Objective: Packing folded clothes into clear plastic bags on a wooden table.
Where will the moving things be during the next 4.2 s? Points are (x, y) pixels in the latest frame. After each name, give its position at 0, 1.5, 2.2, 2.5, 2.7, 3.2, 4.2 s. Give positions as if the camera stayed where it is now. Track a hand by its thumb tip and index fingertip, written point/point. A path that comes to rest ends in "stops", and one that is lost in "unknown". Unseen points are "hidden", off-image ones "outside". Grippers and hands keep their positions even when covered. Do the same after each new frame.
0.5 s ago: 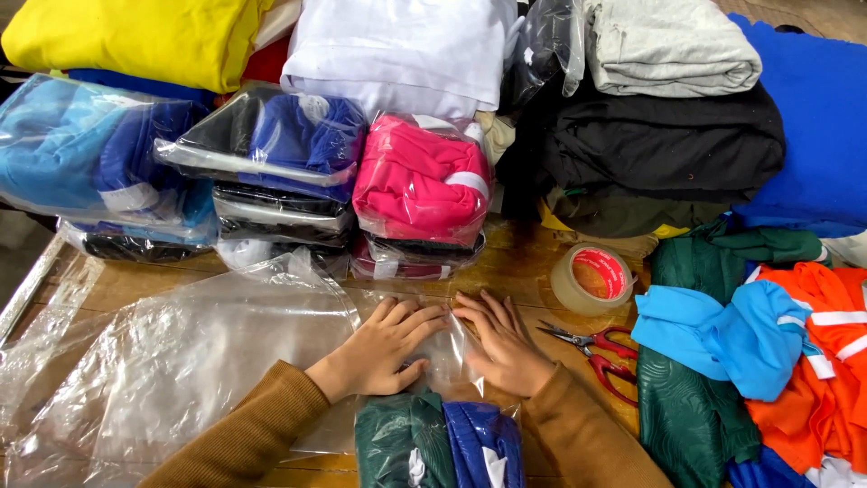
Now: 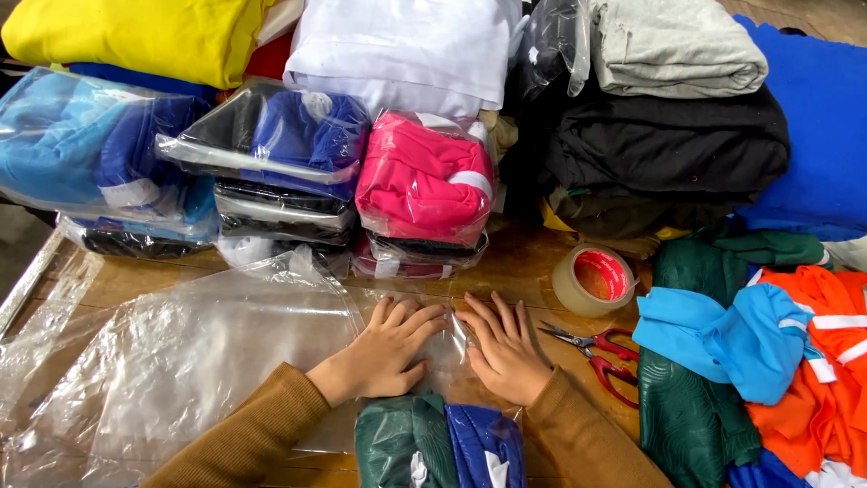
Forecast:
clear plastic bag with folded green and blue clothes: (439, 419) (439, 418) (442, 427) (441, 423) (441, 422) (443, 444) (440, 431)
right hand: (472, 351)/(458, 315) (470, 373)/(474, 354) (472, 372)/(476, 353) (472, 374)/(476, 343) (465, 374)/(476, 336) (468, 368)/(456, 352) (477, 382)/(439, 384)

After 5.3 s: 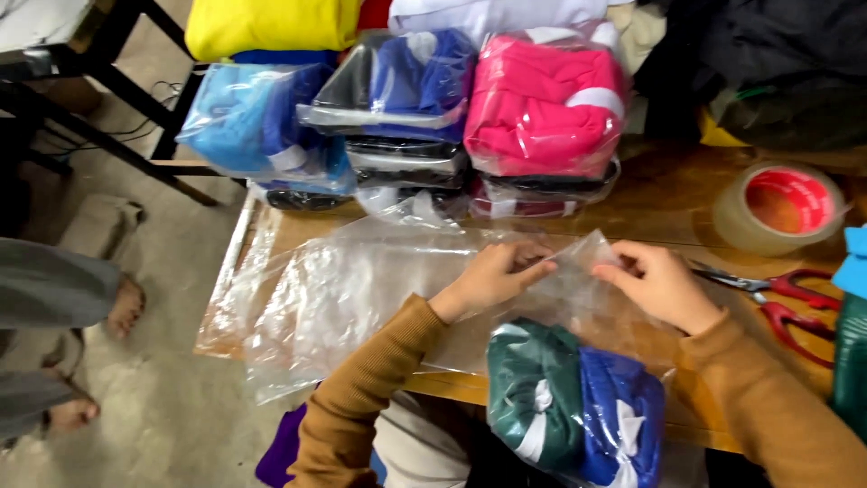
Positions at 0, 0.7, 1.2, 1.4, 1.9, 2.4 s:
clear plastic bag with folded green and blue clothes: (574, 374) (573, 361) stops
left hand: (557, 272)/(554, 258) (542, 289)/(548, 257) (560, 280)/(569, 274) (574, 291)/(572, 289) (561, 291)/(562, 290) (556, 302)/(609, 292)
right hand: (594, 271)/(597, 267) (597, 266)/(599, 257) (607, 275)/(608, 269) (614, 282)/(607, 272) (605, 296)/(592, 282) (609, 303)/(617, 282)

